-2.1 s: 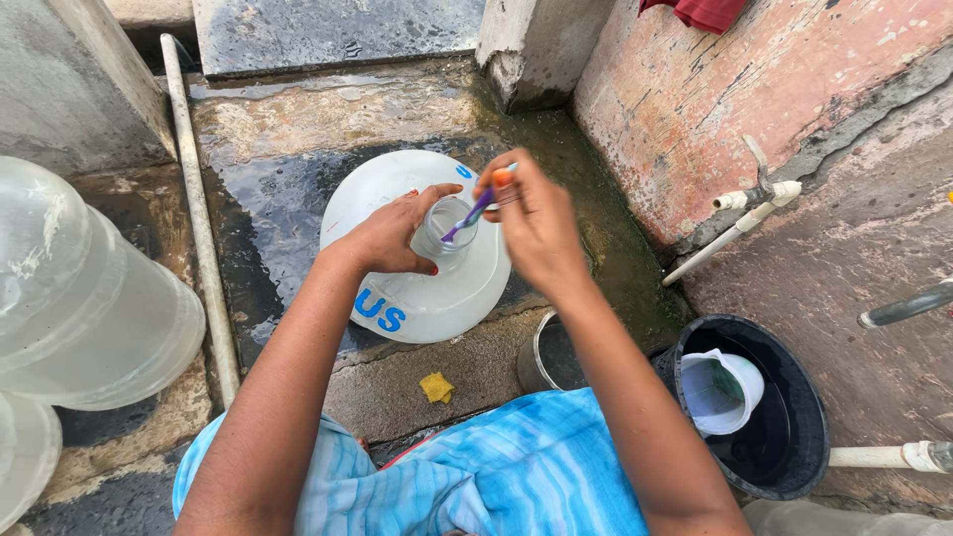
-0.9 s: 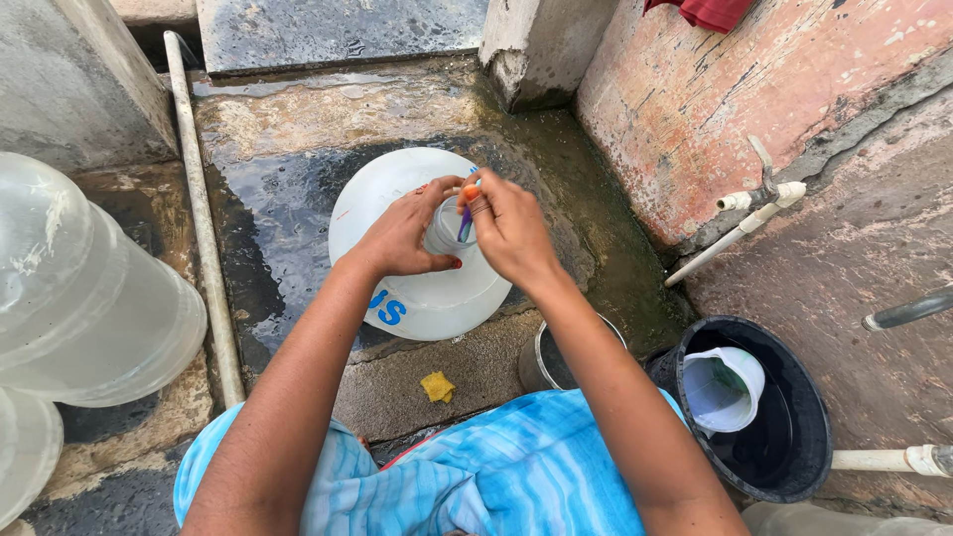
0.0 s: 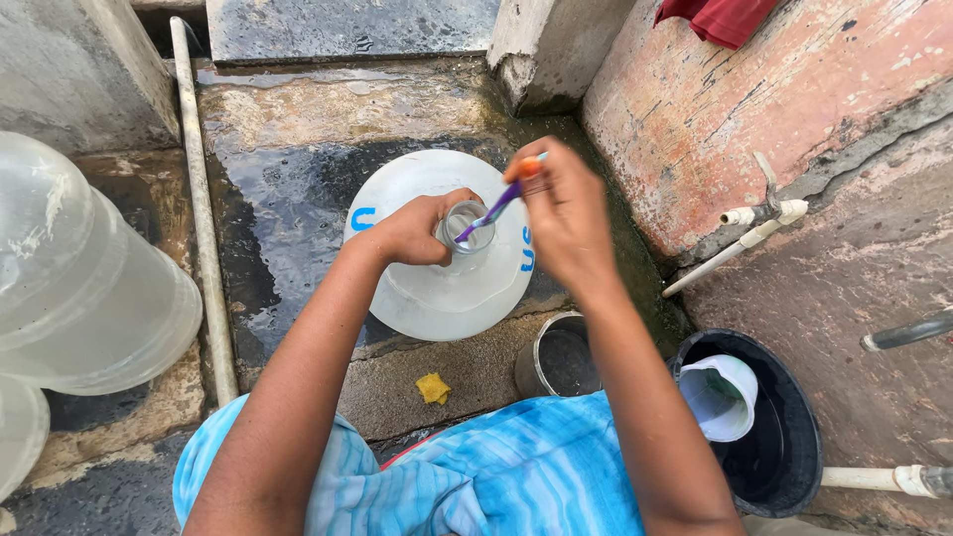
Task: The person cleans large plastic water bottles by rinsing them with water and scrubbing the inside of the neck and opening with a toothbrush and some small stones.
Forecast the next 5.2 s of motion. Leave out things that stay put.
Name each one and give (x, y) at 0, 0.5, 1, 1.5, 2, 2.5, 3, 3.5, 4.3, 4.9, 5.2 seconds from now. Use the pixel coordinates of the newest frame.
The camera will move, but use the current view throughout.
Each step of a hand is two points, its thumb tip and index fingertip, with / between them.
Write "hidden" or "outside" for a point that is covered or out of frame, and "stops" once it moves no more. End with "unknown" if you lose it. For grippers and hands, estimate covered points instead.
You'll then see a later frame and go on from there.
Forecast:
purple and teal toothbrush: (500, 203) (495, 208) (472, 235) (483, 240) (490, 221) (490, 233) (462, 229) (478, 203) (470, 215) (471, 229) (493, 205)
left hand: (443, 257)/(481, 214) (443, 258)/(479, 219) (447, 265)/(485, 212) (456, 276)/(487, 222) (447, 264)/(484, 229) (454, 276)/(492, 224) (450, 266)/(471, 235) (478, 264)/(468, 180) (437, 269)/(465, 203) (434, 269)/(470, 203) (433, 265)/(472, 209)
right hand: (520, 163)/(511, 183) (515, 171)/(504, 183) (480, 202)/(478, 204) (485, 202)/(483, 206) (515, 195)/(498, 204) (493, 188)/(491, 210) (467, 200)/(467, 201) (496, 172)/(483, 187) (484, 184)/(475, 197) (473, 197)/(474, 205) (511, 165)/(501, 185)

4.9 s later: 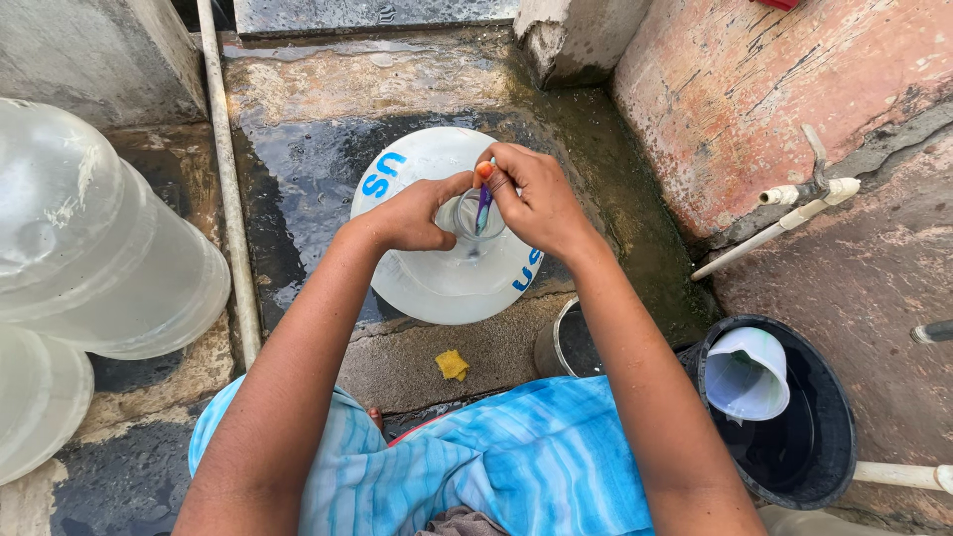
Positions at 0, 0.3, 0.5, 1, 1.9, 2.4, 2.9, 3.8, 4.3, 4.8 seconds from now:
purple and teal toothbrush: (484, 205) (506, 180) (520, 177) (514, 180) (504, 186) (543, 172) (529, 181) (485, 206) (482, 202) (499, 202)
left hand: (447, 247)/(485, 179) (446, 244)/(486, 186) (446, 244)/(486, 185) (450, 244)/(487, 183) (466, 253)/(490, 185) (461, 251)/(490, 188) (459, 251)/(491, 188) (461, 253)/(492, 186) (493, 250)/(486, 177) (479, 257)/(496, 186)
right hand: (485, 172)/(487, 180) (525, 137)/(514, 159) (542, 142)/(529, 158) (534, 146)/(524, 159) (519, 160)/(515, 168) (566, 158)/(545, 158) (550, 156)/(535, 157) (490, 169)/(485, 174) (490, 174)/(485, 174) (516, 165)/(507, 184)

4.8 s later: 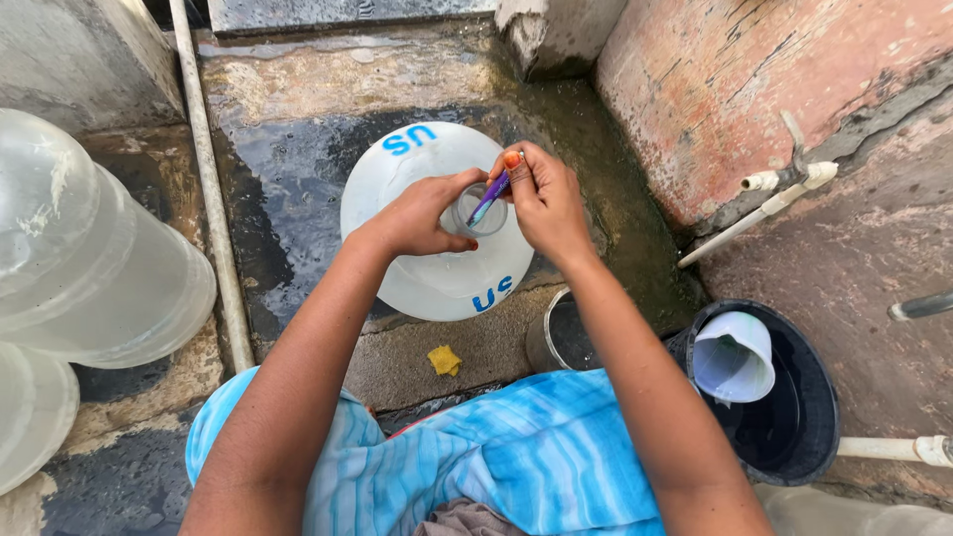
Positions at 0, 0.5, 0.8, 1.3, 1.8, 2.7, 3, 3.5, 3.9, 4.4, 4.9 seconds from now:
purple and teal toothbrush: (491, 194) (493, 200) (499, 192) (482, 204) (516, 184) (478, 193) (489, 187) (500, 185) (491, 188) (485, 204) (517, 182)
left hand: (472, 250)/(487, 178) (476, 258)/(496, 185) (465, 250)/(494, 192) (461, 266)/(474, 183) (453, 247)/(476, 179) (447, 239)/(474, 171) (445, 236)/(476, 171) (461, 235)/(477, 164) (477, 230)/(476, 160) (456, 246)/(476, 176) (440, 241)/(484, 185)
right hand: (507, 155)/(498, 176) (505, 163)/(499, 179) (524, 160)/(505, 175) (490, 179)/(483, 188) (542, 151)/(522, 167) (491, 155)/(480, 161) (504, 153)/(499, 164) (516, 152)/(513, 164) (503, 157)/(495, 170) (493, 164)/(491, 175) (542, 135)/(532, 162)

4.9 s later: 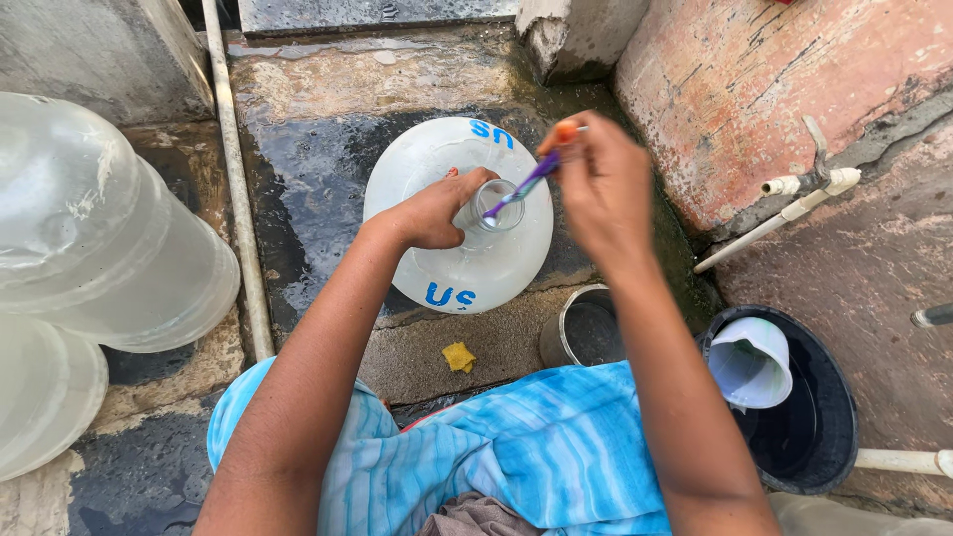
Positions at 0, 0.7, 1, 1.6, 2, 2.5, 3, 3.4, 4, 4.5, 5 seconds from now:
purple and teal toothbrush: (533, 177) (523, 186) (524, 180) (522, 184) (494, 209) (495, 219) (500, 193) (497, 223) (525, 200) (517, 208) (508, 210)
right hand: (559, 131)/(548, 158) (539, 153)/(530, 166) (545, 139)/(536, 162) (543, 150)/(536, 169) (496, 180)/(499, 185) (500, 180)/(502, 184) (520, 161)/(507, 181) (498, 197)/(503, 198) (537, 171)/(538, 183) (528, 190)/(532, 192) (522, 189)/(526, 191)

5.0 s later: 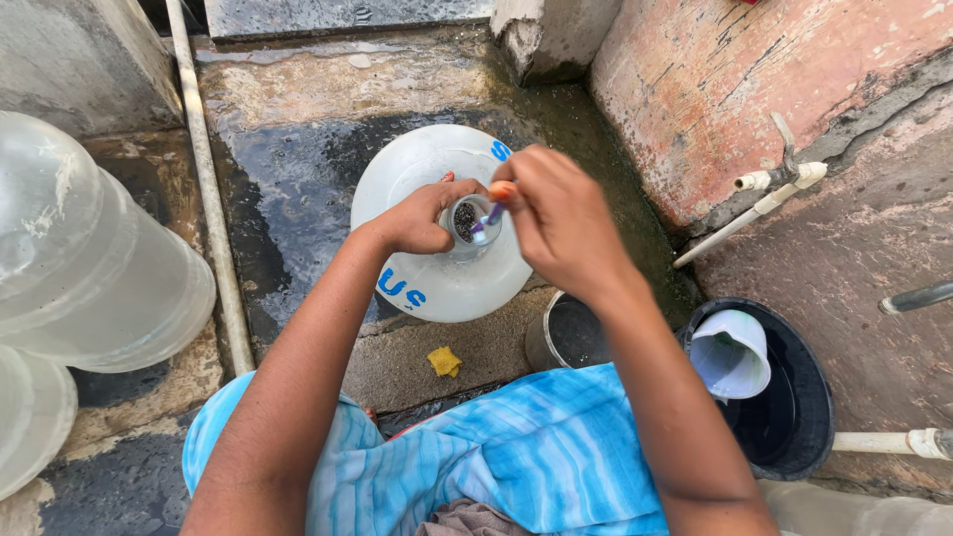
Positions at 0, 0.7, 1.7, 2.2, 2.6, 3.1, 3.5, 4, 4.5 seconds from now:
purple and teal toothbrush: (491, 214) (477, 214) (503, 191) (483, 204) (490, 194) (473, 209) (490, 198) (490, 192) (501, 188)
left hand: (447, 241)/(487, 204) (467, 246)/(474, 187) (443, 232)/(483, 191) (449, 237)/(481, 185) (444, 237)/(483, 189) (445, 240)/(477, 206) (448, 236)/(485, 191) (442, 229)/(478, 190) (468, 236)/(485, 172)
right hand: (505, 193)/(509, 195) (479, 188)/(483, 194) (533, 155)/(521, 170) (495, 165)/(492, 180) (507, 163)/(495, 181) (493, 194)/(494, 184) (507, 160)/(495, 181) (509, 180)/(497, 180) (518, 165)/(500, 178)

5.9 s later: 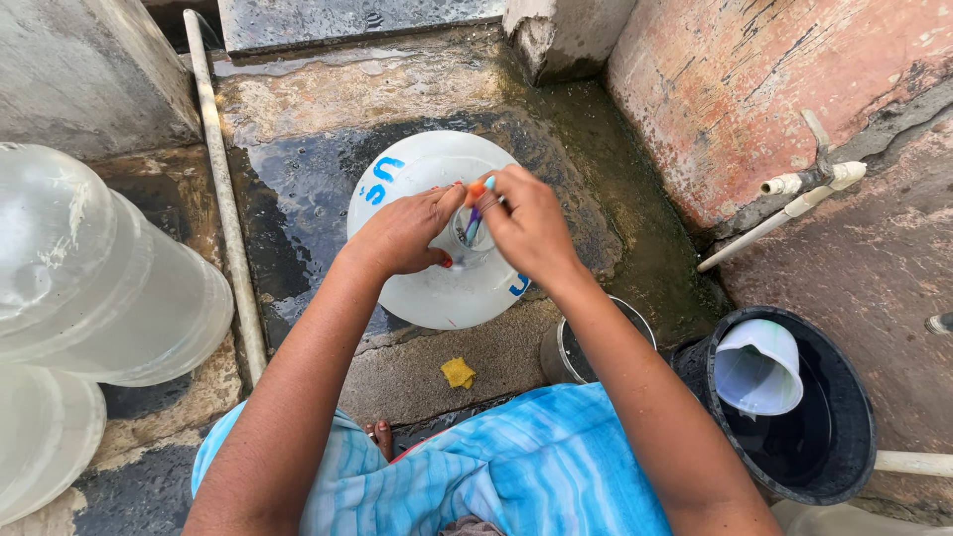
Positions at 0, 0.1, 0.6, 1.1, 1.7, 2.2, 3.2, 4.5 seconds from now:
purple and teal toothbrush: (476, 217) (488, 198) (497, 190) (476, 204) (495, 184) (486, 186) (481, 197) (525, 170)
left hand: (444, 268)/(464, 195) (445, 268)/(465, 194) (459, 255)/(465, 173) (413, 243)/(462, 182) (419, 244)/(452, 176) (439, 251)/(444, 168) (447, 251)/(455, 179) (450, 241)/(450, 174)
right hand: (481, 189)/(475, 196) (499, 172)/(488, 186) (510, 161)/(498, 178) (481, 175)/(474, 194) (515, 152)/(503, 173) (496, 156)/(487, 176) (497, 171)/(487, 180) (561, 136)/(541, 150)

